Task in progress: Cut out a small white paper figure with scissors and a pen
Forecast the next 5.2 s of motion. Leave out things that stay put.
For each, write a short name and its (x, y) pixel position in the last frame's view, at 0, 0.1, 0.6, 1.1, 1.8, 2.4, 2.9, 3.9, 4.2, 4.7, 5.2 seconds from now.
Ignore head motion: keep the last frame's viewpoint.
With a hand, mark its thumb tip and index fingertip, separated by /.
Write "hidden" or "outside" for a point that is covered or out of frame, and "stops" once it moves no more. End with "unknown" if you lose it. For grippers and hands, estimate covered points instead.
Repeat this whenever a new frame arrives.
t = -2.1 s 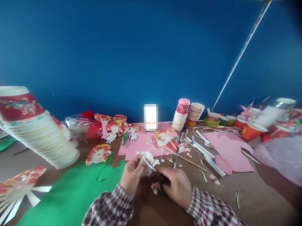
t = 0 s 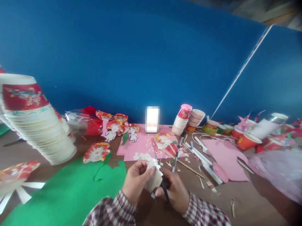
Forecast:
black-handled scissors: (163, 182) (163, 182) (163, 182) (163, 181) (163, 179) (162, 179) (162, 178) stops
right hand: (158, 197)/(153, 180) (157, 196)/(153, 180) (157, 196)/(153, 178) (157, 195)/(152, 178) (159, 195)/(153, 178) (159, 194)/(153, 179) (158, 192)/(153, 178) stops

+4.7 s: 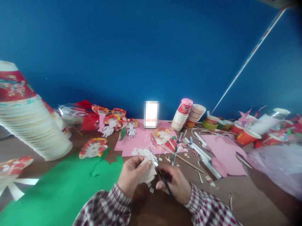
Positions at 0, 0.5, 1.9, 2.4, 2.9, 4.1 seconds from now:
white paper cutout figure: (149, 169) (149, 169) (146, 171) (143, 172) (148, 157) (145, 154)
black-handled scissors: (160, 172) (160, 171) (160, 173) (158, 173) (164, 165) (162, 168)
left hand: (152, 161)/(149, 163) (152, 160)/(149, 165) (152, 162)/(148, 166) (150, 163)/(147, 167) (150, 157)/(151, 157) (153, 155)/(151, 154)
right hand: (156, 186)/(156, 179) (156, 186)/(156, 180) (156, 188)/(155, 180) (156, 192)/(155, 181) (160, 174)/(158, 170) (157, 177)/(154, 172)

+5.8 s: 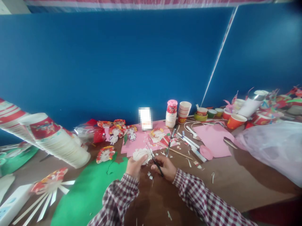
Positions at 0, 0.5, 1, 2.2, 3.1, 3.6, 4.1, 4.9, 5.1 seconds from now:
white paper cutout figure: (142, 156) (141, 155) (141, 155) (141, 155) (148, 159) (152, 152) (153, 149) (150, 150) (150, 149)
black-handled scissors: (155, 162) (154, 162) (155, 162) (155, 158) (161, 155) (162, 154) (162, 153) (159, 154) (160, 153)
left hand: (148, 155)/(146, 153) (148, 155)/(146, 153) (147, 154)/(146, 153) (146, 154)/(145, 154) (151, 164)/(151, 155) (144, 148)/(145, 149) unknown
right hand: (151, 168)/(151, 165) (151, 168)/(150, 165) (151, 168)/(151, 166) (152, 163)/(152, 163) (155, 160)/(155, 155) (158, 157)/(158, 151) (161, 154)/(160, 148) (158, 155)/(157, 148) (157, 154)/(157, 149)

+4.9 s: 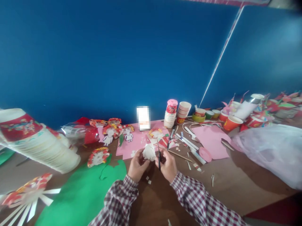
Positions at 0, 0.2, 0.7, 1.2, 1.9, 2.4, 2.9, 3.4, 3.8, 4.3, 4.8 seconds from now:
white paper cutout figure: (149, 152) (149, 150) (148, 151) (147, 152) (136, 148) (135, 149) (134, 150) (136, 149) (138, 149) stops
black-handled scissors: (159, 156) (159, 155) (158, 155) (158, 156) (154, 157) (155, 160) (153, 165) (152, 166) (153, 166) (153, 167) (152, 165)
left hand: (151, 159)/(147, 148) (151, 158)/(147, 148) (149, 156)/(146, 149) (149, 156)/(146, 148) (137, 149)/(134, 144) (135, 150)/(131, 144) (135, 150)/(131, 144) (137, 150)/(133, 145) (139, 151)/(135, 146) stops
right hand: (157, 157)/(156, 149) (157, 156)/(156, 150) (155, 158)/(154, 152) (154, 158)/(154, 152) (151, 163)/(150, 155) (151, 167)/(151, 159) (149, 173)/(150, 167) (149, 175)/(150, 170) stops

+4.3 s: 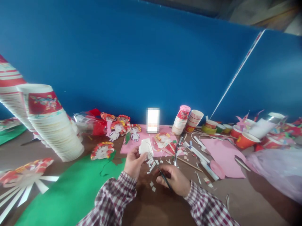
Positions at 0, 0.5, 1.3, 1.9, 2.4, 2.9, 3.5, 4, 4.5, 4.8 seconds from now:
left hand: (149, 152)/(145, 147) (150, 152)/(146, 147) (150, 153)/(145, 148) (150, 153)/(145, 151) stops
right hand: (156, 181)/(156, 176) (156, 181)/(155, 176) (154, 178)/(154, 173) (153, 175)/(153, 173) stops

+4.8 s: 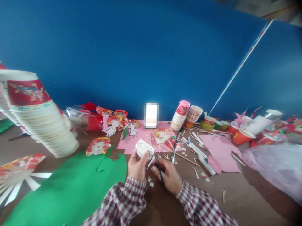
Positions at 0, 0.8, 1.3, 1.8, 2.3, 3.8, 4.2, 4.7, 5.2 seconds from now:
right hand: (151, 170)/(151, 168) (151, 169)/(151, 169) (152, 170)/(151, 169) (152, 171)/(153, 169) (153, 172)/(155, 171) (154, 174)/(156, 173) stops

